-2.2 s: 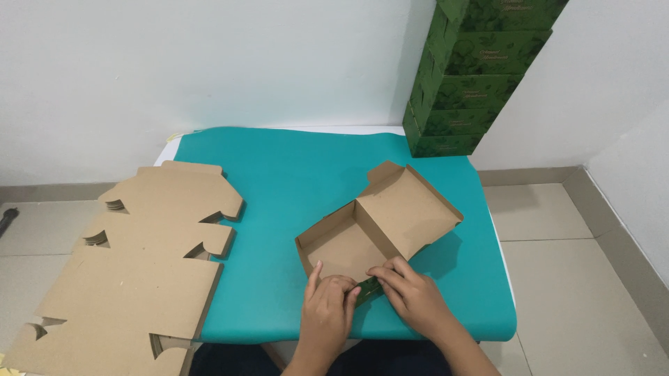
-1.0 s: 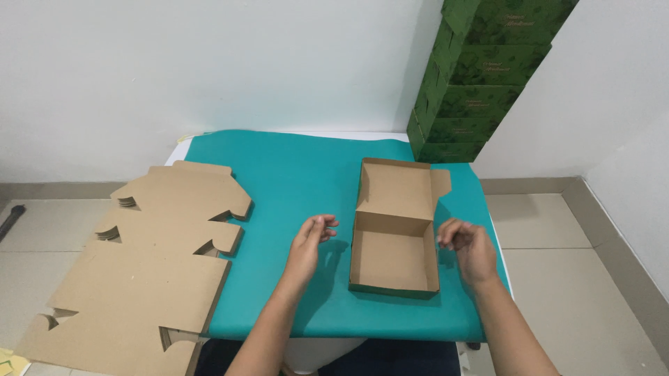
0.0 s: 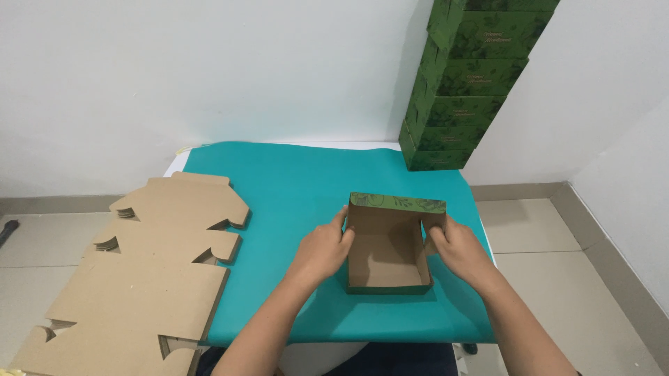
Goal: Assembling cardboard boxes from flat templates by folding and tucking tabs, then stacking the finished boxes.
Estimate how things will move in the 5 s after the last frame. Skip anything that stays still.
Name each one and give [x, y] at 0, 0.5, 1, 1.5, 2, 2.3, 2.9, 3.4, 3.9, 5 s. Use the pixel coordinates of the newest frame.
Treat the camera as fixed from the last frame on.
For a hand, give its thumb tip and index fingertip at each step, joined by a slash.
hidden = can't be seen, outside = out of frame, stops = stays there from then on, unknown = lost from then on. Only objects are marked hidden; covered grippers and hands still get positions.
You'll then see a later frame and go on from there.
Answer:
green and brown floral cardboard box: [393, 243] [390, 248] [388, 249] [393, 253] [391, 253] [392, 253] [390, 258] stops
left hand: [347, 228]/[342, 210] [340, 234]/[338, 212] [341, 235]/[338, 213] [340, 240]/[339, 213] [339, 239]/[339, 217] [338, 242]/[340, 218] [348, 253]/[341, 220] [361, 281]/[343, 242] [351, 280]/[351, 281] [353, 295]/[348, 275]
right hand: [433, 229]/[432, 234] [437, 231]/[429, 229] [441, 232]/[431, 224] [440, 237]/[428, 212] [439, 235]/[429, 222] [437, 237]/[427, 222] [432, 251]/[423, 219] [434, 279]/[434, 243] [437, 281]/[432, 273] [430, 297]/[433, 277]

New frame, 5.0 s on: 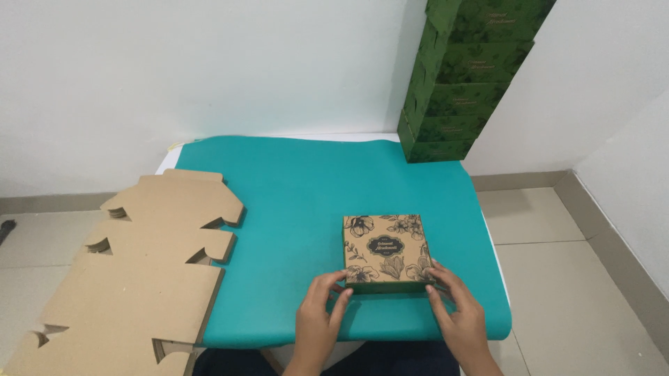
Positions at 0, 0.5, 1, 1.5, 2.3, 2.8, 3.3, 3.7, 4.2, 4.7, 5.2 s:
green and brown floral cardboard box: [387, 254] [382, 237] [370, 153] [374, 140] stops
flat cardboard box template with green printed side: [141, 272] [141, 272] [141, 272] [141, 272] [141, 272] [141, 272] [141, 272] [139, 284] [135, 290] [223, 280] [373, 259]
left hand: [349, 293]/[344, 273] [386, 306]/[339, 266] [362, 179]/[336, 165] [363, 168]/[344, 152] [365, 174]/[351, 150] [348, 312]/[373, 290] outside/[75, 370] outside outside outside/[135, 367] [316, 340]/[310, 340]
right hand: [429, 293]/[431, 273] [416, 299]/[431, 263] [391, 192]/[404, 173] [397, 179]/[402, 160] [397, 179]/[391, 165] [365, 182]/[360, 175] outside/[155, 354] outside/[141, 365] outside/[127, 374] [260, 353]/[254, 341] [464, 315]/[453, 328]

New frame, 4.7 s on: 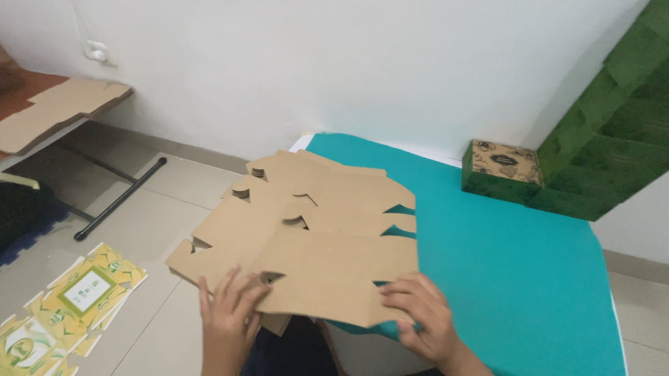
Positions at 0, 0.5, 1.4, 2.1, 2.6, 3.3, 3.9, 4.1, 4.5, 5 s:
flat cardboard box template with green printed side: [337, 249] [477, 284] [474, 291] [471, 305] [471, 279] [475, 281] [470, 278] [474, 279] [485, 284] [495, 284]
left hand: [261, 312]/[269, 288] [424, 332]/[418, 330] [446, 364]/[433, 296] outside [508, 364]/[492, 314] [510, 371]/[493, 315] [426, 286]/[402, 259] [432, 296]/[414, 259] [424, 291]/[423, 275] [436, 260]/[434, 245]
right hand: [392, 317]/[382, 306] outside outside/[519, 346] outside/[483, 357] [486, 272]/[485, 264] [501, 347]/[511, 319] [493, 337]/[535, 308] [499, 339]/[536, 313] [550, 359]/[563, 335] [577, 357]/[586, 335]

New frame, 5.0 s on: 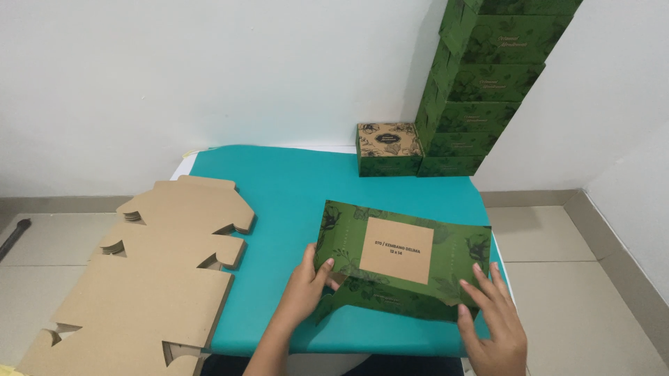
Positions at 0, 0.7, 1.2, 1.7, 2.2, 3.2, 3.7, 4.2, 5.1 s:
flat cardboard box template with green printed side: [399, 261] [385, 259] [387, 263] [384, 265] [385, 264] [460, 211] [403, 261] [395, 266] [390, 268]
left hand: [330, 263]/[328, 247] [384, 341]/[366, 296] [389, 349]/[374, 307] [398, 363]/[373, 311] [366, 364]/[343, 313] [321, 326]/[319, 303] [307, 315]/[328, 290] [293, 288]/[285, 289] [310, 323]/[304, 289]
right hand: [460, 315]/[462, 293] [374, 325]/[382, 294] [388, 333]/[390, 308] [444, 328]/[442, 321] [440, 320]/[437, 316] [408, 287]/[401, 271] [363, 333]/[350, 306] [365, 343]/[352, 314] [309, 326]/[312, 288]

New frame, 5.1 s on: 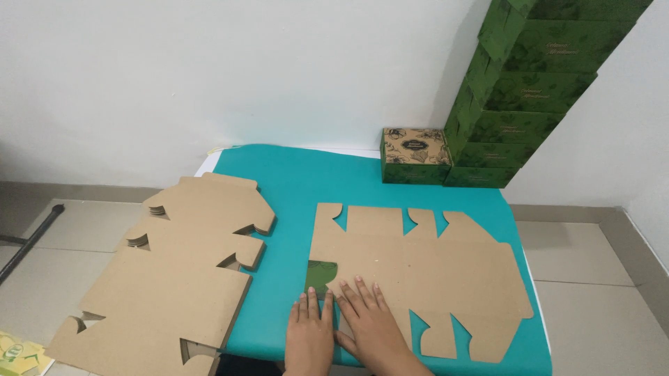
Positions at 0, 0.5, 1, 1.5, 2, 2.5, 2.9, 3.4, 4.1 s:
flat cardboard box template with green printed side: [416, 278] [420, 279] [415, 274] [415, 273] [416, 270] [415, 269] [415, 274] [411, 270] [402, 271]
left hand: [331, 328]/[326, 292] [328, 328]/[338, 297] [352, 327]/[343, 297] [347, 326]/[343, 298] [347, 325]/[343, 296] [364, 323]/[342, 295] [447, 345]/[419, 299] [433, 351]/[409, 301] [453, 366]/[415, 310]
right hand: [332, 332]/[336, 293] [363, 348]/[345, 314] [384, 296]/[388, 279] [403, 324]/[400, 305] [429, 361]/[422, 329] [445, 307]/[444, 298] [441, 345]/[441, 312] [461, 357]/[471, 320] [479, 317]/[505, 289]

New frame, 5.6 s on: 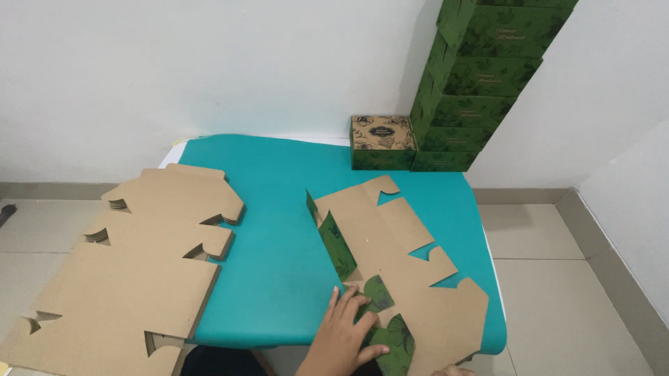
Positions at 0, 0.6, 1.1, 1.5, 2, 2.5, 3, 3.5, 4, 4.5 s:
flat cardboard box template with green printed side: [402, 282] [393, 280] [389, 280] [394, 286] [367, 260] [364, 260] [366, 259] [366, 258] [369, 257] [366, 262]
left hand: [390, 349]/[375, 325] [354, 375]/[354, 370] [345, 371]/[342, 368] [331, 369]/[323, 369] [253, 257]/[247, 239] [274, 292]/[269, 272] [297, 302]/[276, 275] [302, 301]/[296, 274] [310, 299]/[294, 271] [347, 312]/[331, 278]

